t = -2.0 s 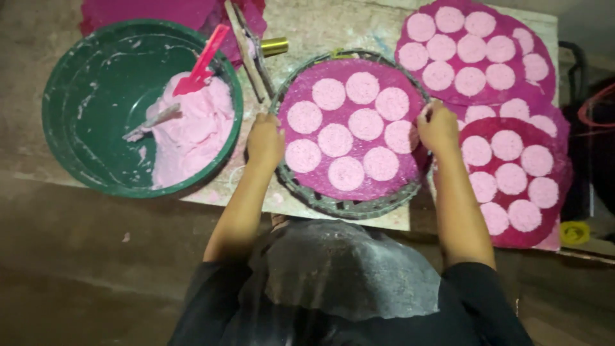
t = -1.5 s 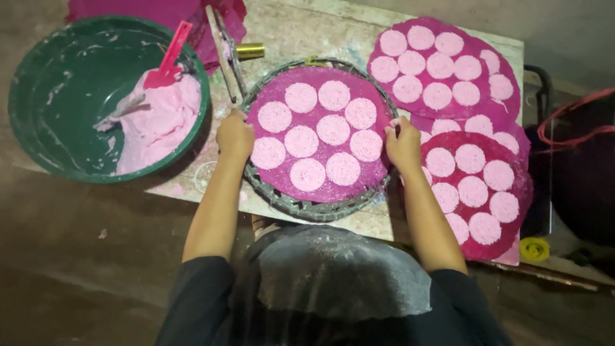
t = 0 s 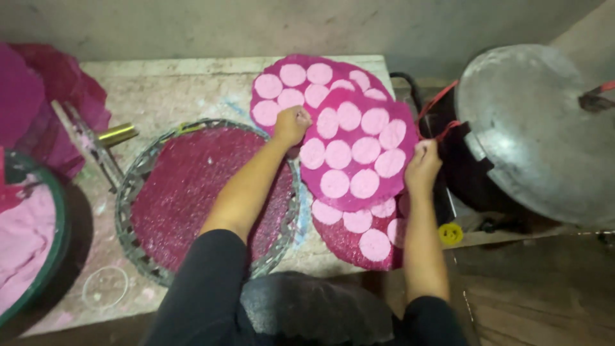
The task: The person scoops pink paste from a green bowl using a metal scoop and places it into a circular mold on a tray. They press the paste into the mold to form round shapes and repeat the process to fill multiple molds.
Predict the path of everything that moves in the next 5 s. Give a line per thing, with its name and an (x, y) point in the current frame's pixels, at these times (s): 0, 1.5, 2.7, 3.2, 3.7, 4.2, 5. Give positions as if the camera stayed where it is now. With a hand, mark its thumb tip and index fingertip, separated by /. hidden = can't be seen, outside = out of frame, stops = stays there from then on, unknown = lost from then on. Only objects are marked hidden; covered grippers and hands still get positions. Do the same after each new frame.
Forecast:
magenta mesh sheet with ten pink discs: (357, 149) (303, 151) stops
wooden press with brass cylinder: (93, 144) (129, 132) outside outside outside outside outside
white ring mold: (106, 287) (155, 286) (184, 235) stops
flat metal scoop: outside outside outside outside outside outside (60, 248)
left hand: (314, 113)/(312, 113) (141, 287)/(137, 288) outside outside outside outside outside
right hand: (420, 136)/(419, 136) (124, 143)/(133, 116) outside outside outside outside (54, 241)/(68, 236)

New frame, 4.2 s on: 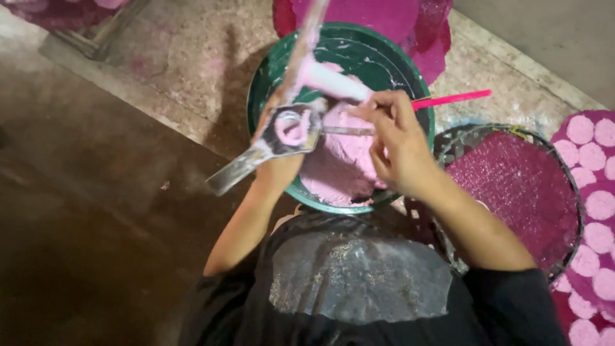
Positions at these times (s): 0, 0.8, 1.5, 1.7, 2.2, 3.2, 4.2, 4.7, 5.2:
wooden press with brass cylinder: (296, 111) (275, 120) (276, 117) (278, 116) (298, 119) (295, 105) (302, 81) (300, 59) (345, 104)
flat metal scoop: (346, 131) (334, 145) (325, 144) (325, 157) (384, 139) (357, 138) (335, 122) (334, 110) (335, 130)
left hand: (312, 124)/(294, 93) (297, 123)/(269, 98) (299, 125)/(274, 101) (299, 127)/(274, 103) (305, 133)/(289, 92) (313, 129)/(309, 92) (316, 103)/(291, 58) (310, 85)/(289, 35) (325, 149)/(330, 140)
right hand: (372, 143)/(353, 120) (355, 145)/(360, 146) (341, 158)/(337, 152) (341, 164)/(341, 161) (422, 143)/(407, 136) (408, 159)/(393, 139) (345, 139)/(338, 107) (352, 134)/(349, 117) (424, 126)/(414, 84)

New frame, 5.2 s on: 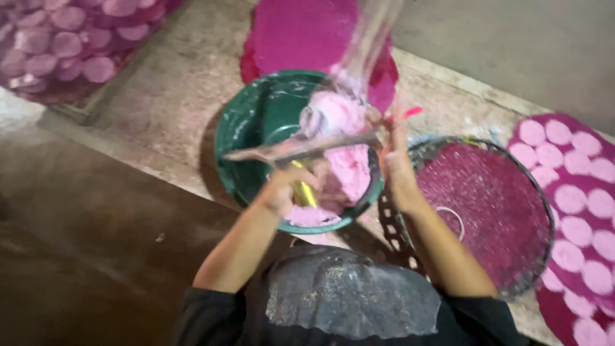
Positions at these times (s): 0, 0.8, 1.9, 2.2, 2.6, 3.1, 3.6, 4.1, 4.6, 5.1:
wooden press with brass cylinder: (322, 139) (483, 252) (448, 225) (454, 227) (450, 214) (457, 216) (447, 215) (522, 252) (545, 266) (542, 269)
white ring mold: (447, 225) (447, 225) (447, 225) (447, 225) (447, 225) (447, 225) (447, 225) (447, 225) (433, 230) (414, 230)
flat metal scoop: (310, 166) (311, 198) stops
left hand: (311, 182)/(315, 173) (465, 267)/(487, 247) (378, 164)/(391, 167) (386, 172)/(401, 173) (389, 145)/(404, 154) (402, 154)/(415, 158) (404, 143)/(424, 152) (396, 227)/(406, 218) (406, 234)/(406, 232) (390, 228)/(394, 220)
right hand: (392, 149)/(379, 115) (538, 297)/(555, 232) (497, 242)/(482, 276) (499, 244)/(497, 286) (485, 237)/(475, 259) (494, 239)/(490, 273) (487, 242)/(459, 249) (560, 304)/(499, 260) (578, 327)/(506, 277) (573, 328)/(509, 276)

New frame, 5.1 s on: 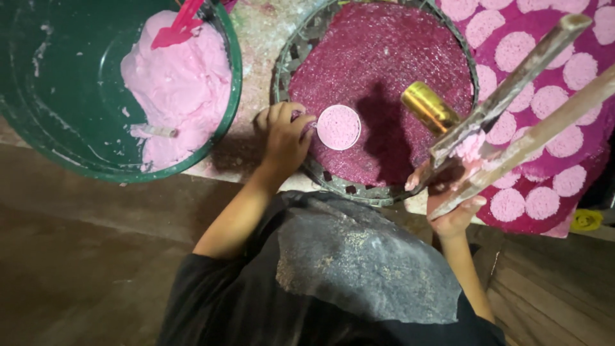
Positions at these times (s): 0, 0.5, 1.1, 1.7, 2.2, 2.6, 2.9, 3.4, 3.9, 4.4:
wooden press with brass cylinder: (469, 144) (466, 144) (471, 146) (471, 147) (468, 133) (376, 123) (355, 98) (369, 92) (365, 100) (362, 84)
white ring mold: (338, 127) (338, 128) (338, 130) (342, 84) (344, 115) stops
left hand: (312, 130)/(313, 120) (325, 133)/(324, 130) (346, 156)/(327, 90) (295, 87)/(287, 52) (337, 140)/(340, 128) (287, 35)/(328, 44) (255, 32)/(285, 51) (288, 27)/(304, 46) (284, 31)/(302, 51) (279, 13)/(302, 34)
right hand: (487, 203)/(438, 157) (483, 204)/(435, 157) (484, 203)/(442, 157) (487, 203)/(451, 176) (489, 187)/(447, 148) (423, 130)/(403, 161) (387, 109)/(398, 135) (397, 104)/(407, 113) (394, 105)/(405, 134) (388, 95)/(397, 106)

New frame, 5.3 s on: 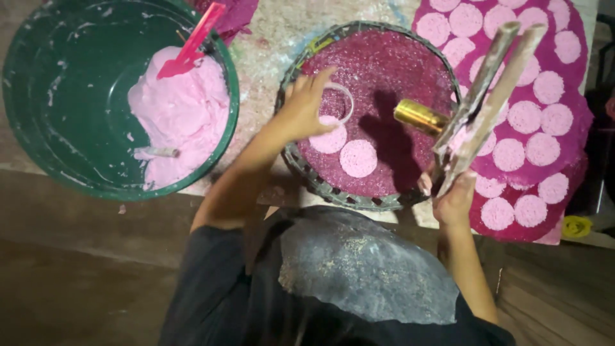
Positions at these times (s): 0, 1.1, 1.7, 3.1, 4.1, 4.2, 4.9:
wooden press with brass cylinder: (459, 133) (314, 206) (72, 112) (131, 101) (119, 100) (118, 88) (44, 55)
white ring mold: (332, 104) (312, 85) stops
flat metal scoop: (159, 153) (159, 153) (189, 138) (144, 104) (59, 110) (81, 107) (158, 103)
left hand: (337, 133)/(334, 70) (256, 217)/(270, 203) (115, 127)/(98, 119) (168, 126)/(116, 76) (134, 112)/(99, 63) (148, 114)/(107, 60) (89, 70)/outside
right hand: (471, 170)/(439, 160) (405, 238)/(411, 213) (213, 133)/(200, 106) (194, 98)/(183, 88) (169, 103)/(142, 88) (170, 103)/(144, 86) (203, 110)/(194, 97)

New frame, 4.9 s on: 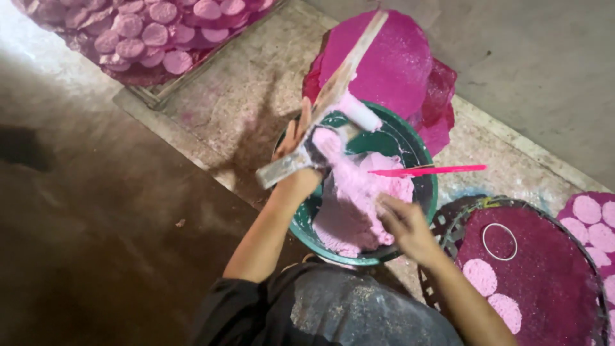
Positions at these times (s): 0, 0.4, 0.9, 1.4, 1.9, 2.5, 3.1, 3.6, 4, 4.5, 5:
wooden press with brass cylinder: (322, 130) (322, 122) (328, 147) (346, 166) (440, 289) (493, 299) (529, 333) outside (492, 320) (503, 299) (475, 281)
white ring mold: (500, 241) (500, 241) (500, 241) (500, 241) (500, 241) (500, 241) (500, 241) (460, 267) (476, 276) stops
flat metal scoop: (363, 190) (351, 191) (414, 164) (359, 200) stops
round woven tray: (521, 281) (521, 281) (521, 281) (521, 281) (521, 281) (521, 281) (499, 272) (506, 271) stops
left hand: (335, 148)/(313, 102) (324, 144)/(313, 113) (320, 184)/(327, 167) (335, 204)/(349, 184) (416, 288)/(424, 262) (468, 292)/(484, 268) (415, 253)/(419, 217) (427, 283)/(444, 240) (478, 256)/(485, 229) (466, 217)/(480, 218) (437, 199)/(448, 207)
right hand: (379, 207)/(373, 193) (381, 207)/(376, 196) (430, 185)/(424, 169) (400, 196)/(395, 159) (485, 328)/(517, 303) outside/(478, 316) outside outside outside (546, 344)/outside (509, 313)/(486, 336)

